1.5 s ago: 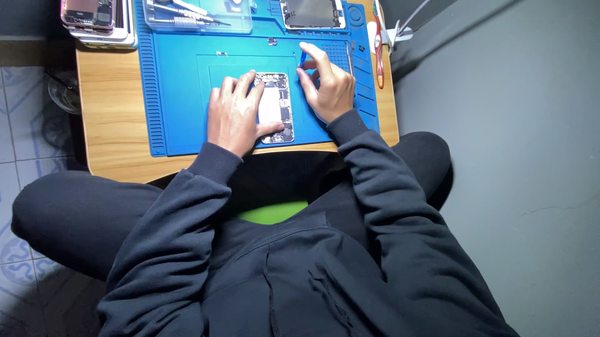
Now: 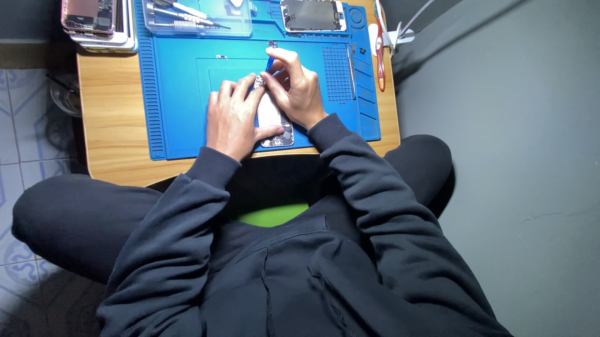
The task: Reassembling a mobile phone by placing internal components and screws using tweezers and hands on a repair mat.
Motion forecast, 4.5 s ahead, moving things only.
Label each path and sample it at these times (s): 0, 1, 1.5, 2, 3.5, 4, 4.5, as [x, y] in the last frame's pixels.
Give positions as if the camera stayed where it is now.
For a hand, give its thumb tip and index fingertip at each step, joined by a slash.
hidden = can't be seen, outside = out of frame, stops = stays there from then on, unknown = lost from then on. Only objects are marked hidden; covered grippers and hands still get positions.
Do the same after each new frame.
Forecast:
right hand: [263, 75]/[269, 53] [263, 73]/[265, 62] [261, 74]/[259, 64] [263, 71]/[261, 62] [268, 68]/[264, 53] [270, 68]/[268, 46] [268, 70]/[266, 48]

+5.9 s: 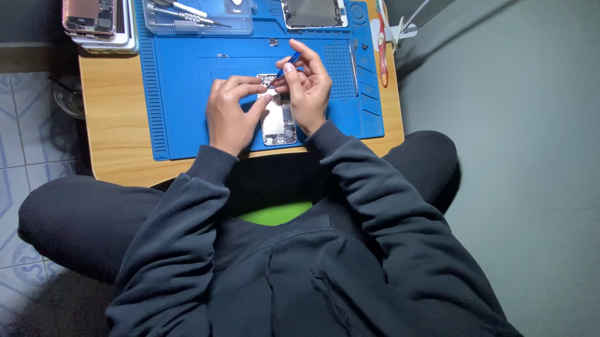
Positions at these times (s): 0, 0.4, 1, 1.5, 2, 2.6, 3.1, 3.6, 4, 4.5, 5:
small blue screwdriver: [285, 68] [286, 69] [268, 23] outside outside stops
curved metal tweezers: [354, 69] [354, 69] [354, 69] [354, 69] [354, 69] hidden hidden [346, 85] [322, 72] [325, 62] [327, 60]
right hand: [287, 66]/[293, 42] [288, 65]/[294, 42] [274, 21]/[278, 22] outside outside [345, 47]/[353, 55] [359, 65]/[357, 54] [348, 61]/[338, 67] [328, 63]/[327, 59] [314, 68]/[314, 70] [311, 72]/[316, 72]

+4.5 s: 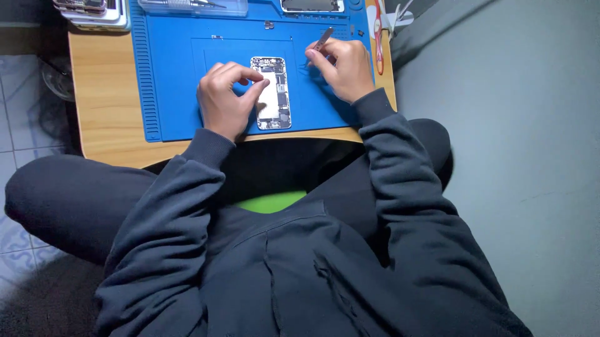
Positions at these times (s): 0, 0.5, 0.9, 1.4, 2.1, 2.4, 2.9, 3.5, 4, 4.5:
curved metal tweezers: [319, 45] [321, 44] [320, 43] [306, 51] [303, 55] [304, 54] [305, 52] [261, 29] [260, 30] [293, 41]
left hand: [267, 78]/[260, 81] [270, 78]/[263, 83] [273, 82]/[265, 84] [272, 80]/[264, 83] [272, 81]/[265, 83] [275, 83]/[266, 85] [278, 86]/[264, 80] [270, 93]/[256, 73] [271, 95]/[257, 71] [271, 99]/[256, 75]
right hand: [308, 51]/[308, 54] [305, 56]/[310, 56] [303, 51]/[303, 53] [293, 60]/[287, 64] [287, 65]/[281, 70] [286, 65]/[281, 70] [288, 63]/[285, 69] [245, 35]/[245, 41] [245, 37]/[245, 39] [276, 45]/[273, 48]

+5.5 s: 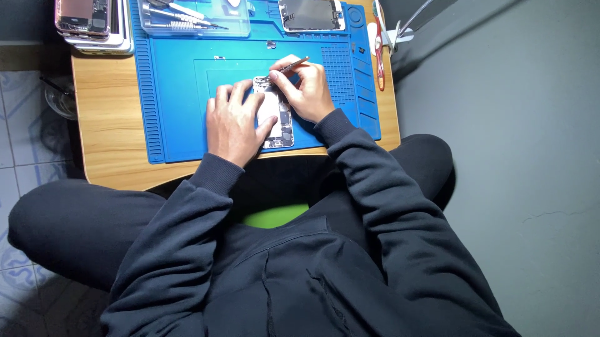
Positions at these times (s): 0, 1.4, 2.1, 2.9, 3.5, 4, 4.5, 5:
curved metal tweezers: [287, 68] [241, 30] [242, 30] [243, 30] [244, 28] [246, 27] [288, 42] [319, 70]
small metal phone bracket: [262, 82] [218, 43] stops
right hand: [271, 71]/[270, 73] [226, 33]/[227, 38] [228, 34]/[231, 43] [228, 34]/[229, 39] [230, 33]/[230, 36] [228, 34]/[229, 39] [271, 41]/[268, 45] [303, 69]/[301, 71]

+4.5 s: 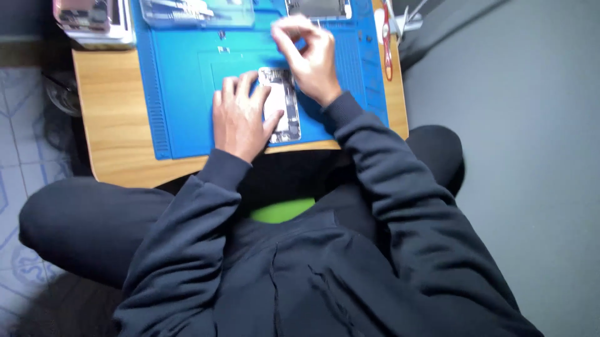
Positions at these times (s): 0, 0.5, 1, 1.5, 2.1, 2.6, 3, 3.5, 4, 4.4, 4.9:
curved metal tweezers: [294, 31] [326, 60] [326, 64] [326, 54] [251, 20] [243, 31] [242, 31] [238, 23] stops
right hand: [276, 30]/[273, 35] [309, 60]/[307, 61] [314, 70]/[314, 69] [308, 58]/[313, 61] [232, 22]/[231, 28] [225, 33]/[229, 37] [226, 34]/[228, 38] [221, 27]/[222, 36] stops

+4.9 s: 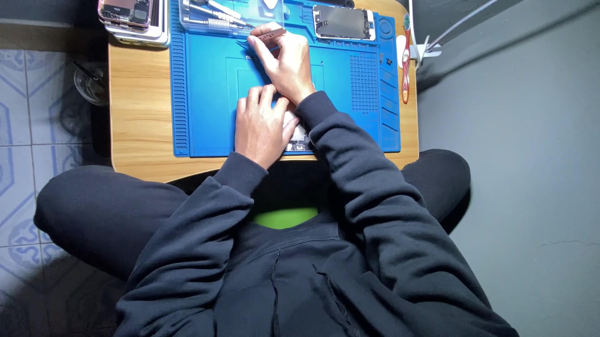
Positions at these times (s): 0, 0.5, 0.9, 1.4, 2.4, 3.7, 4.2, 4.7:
curved metal tweezers: [267, 36] [283, 39] [274, 42] [276, 41] [300, 65] [284, 43] stops
right hand: [251, 38]/[251, 46] [265, 39]/[264, 41] [260, 42]/[261, 43] [261, 40]/[261, 42] [284, 65]/[284, 67] [270, 43]/[268, 48] stops

